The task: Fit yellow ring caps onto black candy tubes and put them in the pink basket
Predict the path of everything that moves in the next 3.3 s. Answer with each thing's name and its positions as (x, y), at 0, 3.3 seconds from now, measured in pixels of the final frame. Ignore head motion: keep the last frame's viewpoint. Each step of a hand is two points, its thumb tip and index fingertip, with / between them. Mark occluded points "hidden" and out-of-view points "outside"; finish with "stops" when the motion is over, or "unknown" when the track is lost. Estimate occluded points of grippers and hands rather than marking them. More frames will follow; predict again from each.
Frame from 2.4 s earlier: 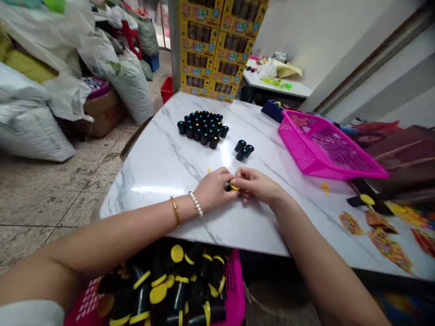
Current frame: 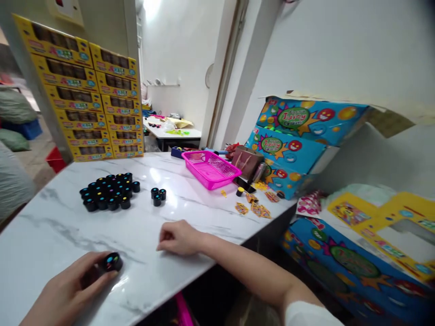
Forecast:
black candy tube with blue dot: (111, 263) (114, 254)
left hand: (115, 272)/(114, 258) outside
right hand: (162, 247)/(164, 241) outside

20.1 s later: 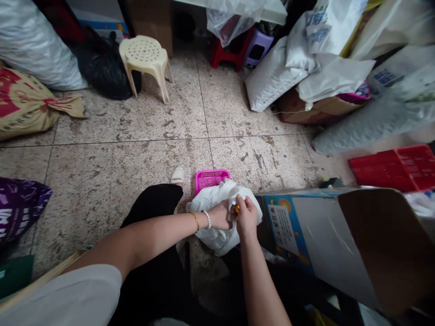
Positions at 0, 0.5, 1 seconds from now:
white woven sack: (223, 217) (226, 208) (229, 203)
small yellow ring pieces: (237, 208) (235, 256) hidden
left hand: (235, 209)/(234, 207) (222, 185)/(220, 187) (223, 173)/(220, 175)
right hand: (236, 195)/(238, 204) (248, 233)/(245, 234) unknown

